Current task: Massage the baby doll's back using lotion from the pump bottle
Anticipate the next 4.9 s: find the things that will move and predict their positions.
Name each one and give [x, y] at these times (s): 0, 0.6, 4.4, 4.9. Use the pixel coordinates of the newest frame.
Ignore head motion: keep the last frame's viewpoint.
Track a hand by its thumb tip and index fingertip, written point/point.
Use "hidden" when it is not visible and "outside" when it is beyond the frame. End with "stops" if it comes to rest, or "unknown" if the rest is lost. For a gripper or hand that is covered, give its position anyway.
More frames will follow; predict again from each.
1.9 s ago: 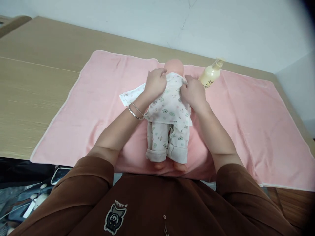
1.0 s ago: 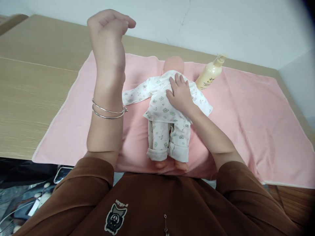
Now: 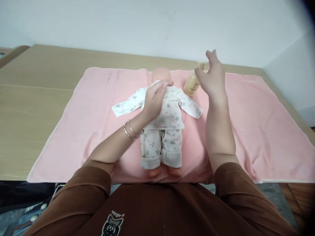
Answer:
left hand: [165, 81]/[174, 85] [187, 48]/[197, 56] unknown
right hand: [197, 70]/[205, 53] [195, 73]/[194, 62] unknown

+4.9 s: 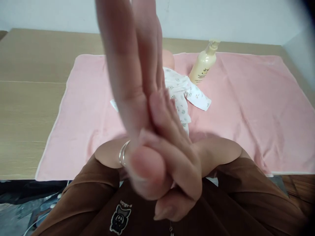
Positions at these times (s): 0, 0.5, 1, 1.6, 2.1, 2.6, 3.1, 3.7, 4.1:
baby doll in white patterned pajamas: [176, 110] [176, 110] [166, 114] stops

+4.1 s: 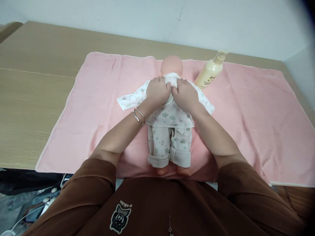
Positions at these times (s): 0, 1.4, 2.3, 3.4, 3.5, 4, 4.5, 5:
left hand: [169, 83]/[168, 84] [168, 82]/[167, 84] [165, 80]/[162, 84] [170, 85]/[168, 82] [172, 88]/[170, 84] [166, 80]/[167, 84] [157, 58]/[159, 52] [149, 51]/[152, 46]
right hand: [173, 86]/[175, 82] [172, 85]/[174, 79] [172, 88]/[176, 83] [175, 88]/[173, 85] [179, 83]/[175, 84] [170, 89]/[169, 79] [169, 88]/[163, 80] [168, 87]/[166, 76]

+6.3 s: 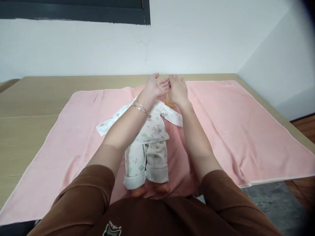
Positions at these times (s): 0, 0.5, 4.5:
left hand: [160, 75]/[167, 77] [149, 71]/[160, 73] unknown
right hand: [172, 87]/[168, 76] [176, 83]/[170, 75] [101, 153]/[94, 117]

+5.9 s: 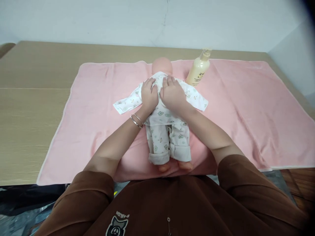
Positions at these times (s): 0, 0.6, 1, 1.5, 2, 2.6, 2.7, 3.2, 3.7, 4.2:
left hand: [155, 86]/[158, 80] [156, 86]/[158, 81] [151, 84]/[152, 75] [159, 84]/[156, 79] [160, 86]/[158, 80] [159, 82]/[157, 80] [160, 81]/[157, 80] [161, 81]/[158, 81] [157, 86]/[158, 82] [157, 83]/[157, 79]
right hand: [162, 88]/[164, 78] [160, 91]/[157, 81] [159, 95]/[152, 86] [163, 85]/[173, 82] [167, 84]/[171, 79] [165, 88]/[170, 79] [165, 86]/[170, 79] [166, 92]/[170, 82] [165, 88]/[168, 78] [166, 83]/[170, 76]

